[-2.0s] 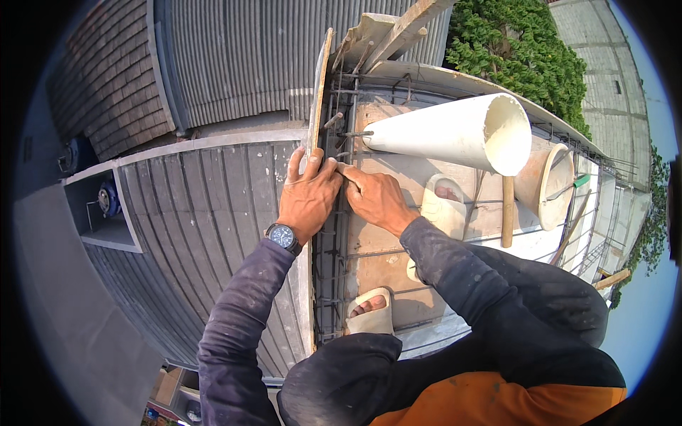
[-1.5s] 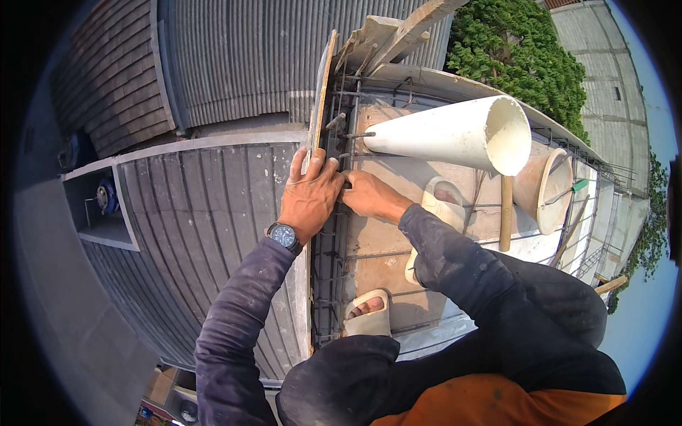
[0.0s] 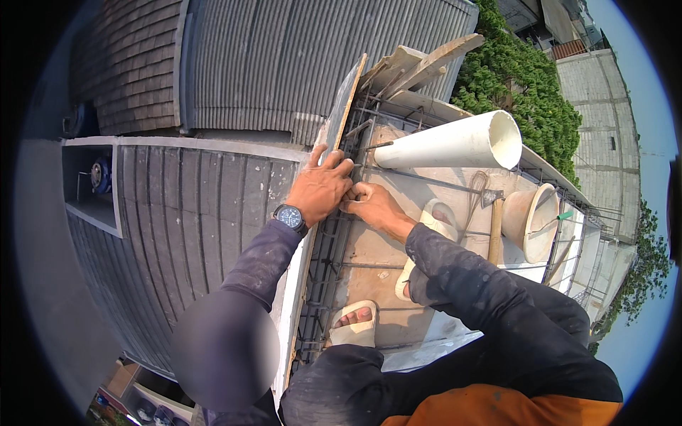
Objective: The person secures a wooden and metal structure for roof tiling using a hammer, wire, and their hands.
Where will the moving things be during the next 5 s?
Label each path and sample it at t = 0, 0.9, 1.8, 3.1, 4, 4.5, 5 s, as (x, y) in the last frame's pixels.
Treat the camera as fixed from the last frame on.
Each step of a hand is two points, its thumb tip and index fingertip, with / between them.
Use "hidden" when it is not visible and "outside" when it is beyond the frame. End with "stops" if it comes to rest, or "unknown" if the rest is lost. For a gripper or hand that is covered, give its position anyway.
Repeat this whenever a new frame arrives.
long plywood formwork board with a dark face: (322, 176) (323, 177) (323, 182) (321, 192) (320, 193) (317, 210) (315, 208)
left hand: (343, 188)/(344, 186) (351, 184)/(350, 182) (342, 189)/(336, 188) (336, 202)/(348, 183) (356, 196)/(358, 181) (336, 225)/(346, 200) (344, 226)/(347, 194)
right hand: (348, 201)/(350, 203) (359, 182)/(365, 178) (345, 219)/(346, 204) (363, 175)/(369, 168) (342, 210)/(344, 215) (347, 169)/(348, 188) (358, 163)/(350, 182)

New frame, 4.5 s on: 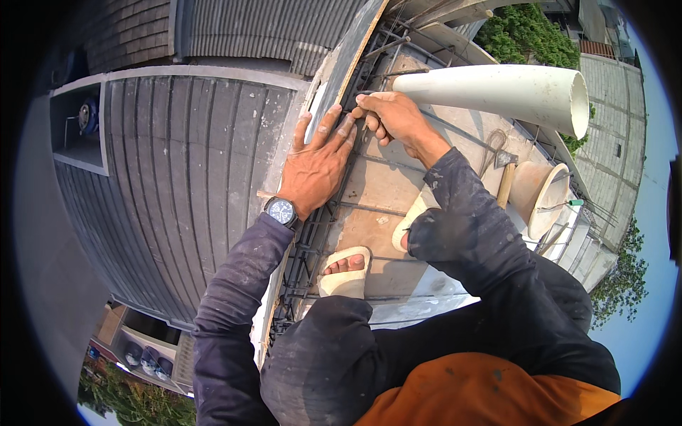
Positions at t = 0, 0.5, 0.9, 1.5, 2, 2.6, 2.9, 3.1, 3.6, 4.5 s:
left hand: (337, 158)/(352, 130) (347, 161)/(355, 124) (351, 163)/(354, 123) (369, 151)/(362, 118) (366, 150)/(361, 119) (357, 144)/(359, 123) (354, 142)/(358, 127) stops
right hand: (359, 95)/(356, 117) (374, 90)/(359, 110) (351, 102)/(354, 109) (358, 99)/(360, 105) (368, 102)/(364, 89) (368, 111)/(355, 90) (374, 104)/(363, 92) stops

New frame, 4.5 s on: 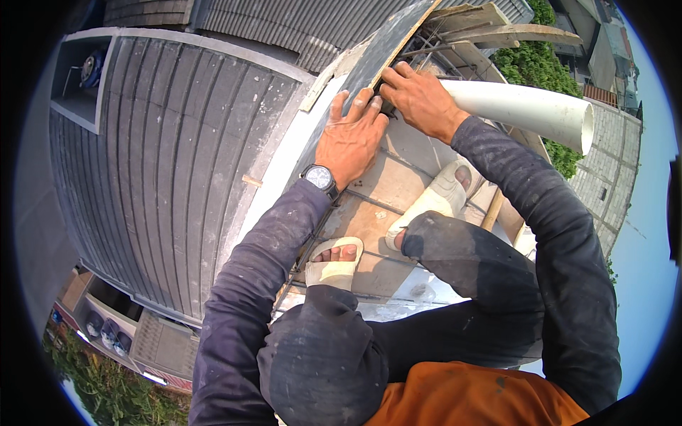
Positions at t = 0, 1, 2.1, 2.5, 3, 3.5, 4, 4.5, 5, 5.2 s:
right hand: (395, 99)/(388, 90) (393, 99)/(385, 89) (399, 100)/(390, 92) (394, 99)/(394, 88) (397, 88)/(387, 68) (404, 105)/(391, 85) (411, 124)/(393, 85) (396, 106)/(396, 88) (399, 92)/(394, 86) (405, 90)/(398, 85)

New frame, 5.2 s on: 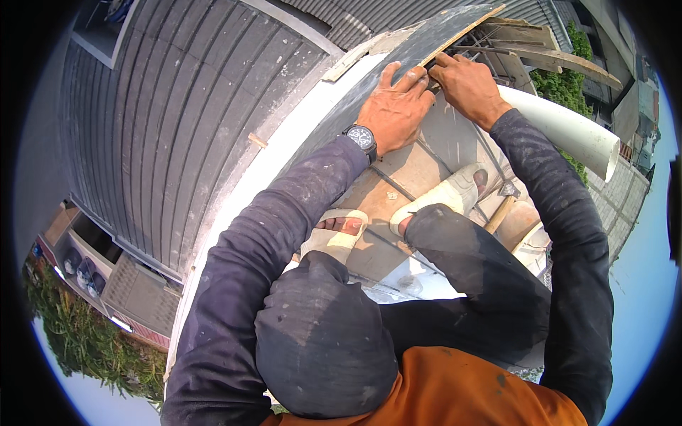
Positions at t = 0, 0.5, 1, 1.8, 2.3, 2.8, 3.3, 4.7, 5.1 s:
long plywood formwork board with a dark face: (373, 91) (266, 213) (263, 220) (278, 194) (275, 197) (278, 190) (292, 169) (308, 155) (332, 143)
left hand: (416, 119)/(426, 99) (305, 192)/(294, 180) (292, 203)/(285, 195) (275, 204)/(278, 191) (280, 215)/(286, 193) (287, 205)/(293, 182) (297, 206)/(308, 174) (292, 173)/(279, 169) (339, 134)/(323, 107)
right hand: (445, 83)/(439, 76) (371, 131)/(351, 113) (359, 127)/(357, 117) (343, 141)/(362, 116) (340, 149)/(340, 135) (343, 144)/(353, 125) (342, 141)/(343, 115) (381, 210)/(377, 191) (385, 199)/(379, 184)

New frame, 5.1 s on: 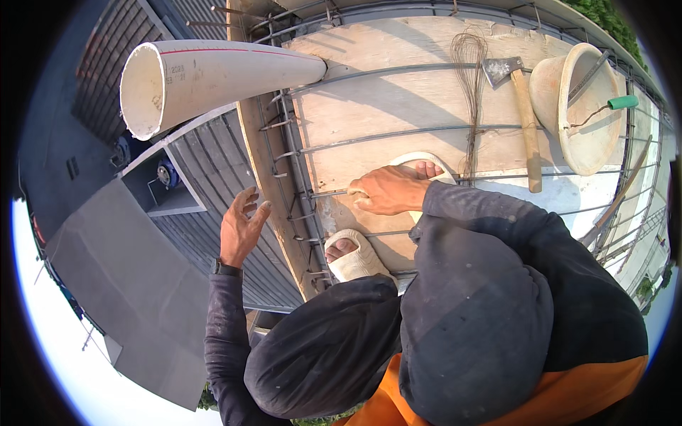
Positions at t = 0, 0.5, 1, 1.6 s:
long plywood formwork board with a dark face: (277, 208) (276, 209) (265, 180) (270, 189)
left hand: (267, 205)/(256, 193) (250, 163)/(253, 142) (253, 179)/(261, 170) (254, 191)/(264, 193)
right hand: (360, 205)/(356, 192) (357, 196)/(356, 188) (372, 200)/(371, 183) (491, 156)/(492, 162)

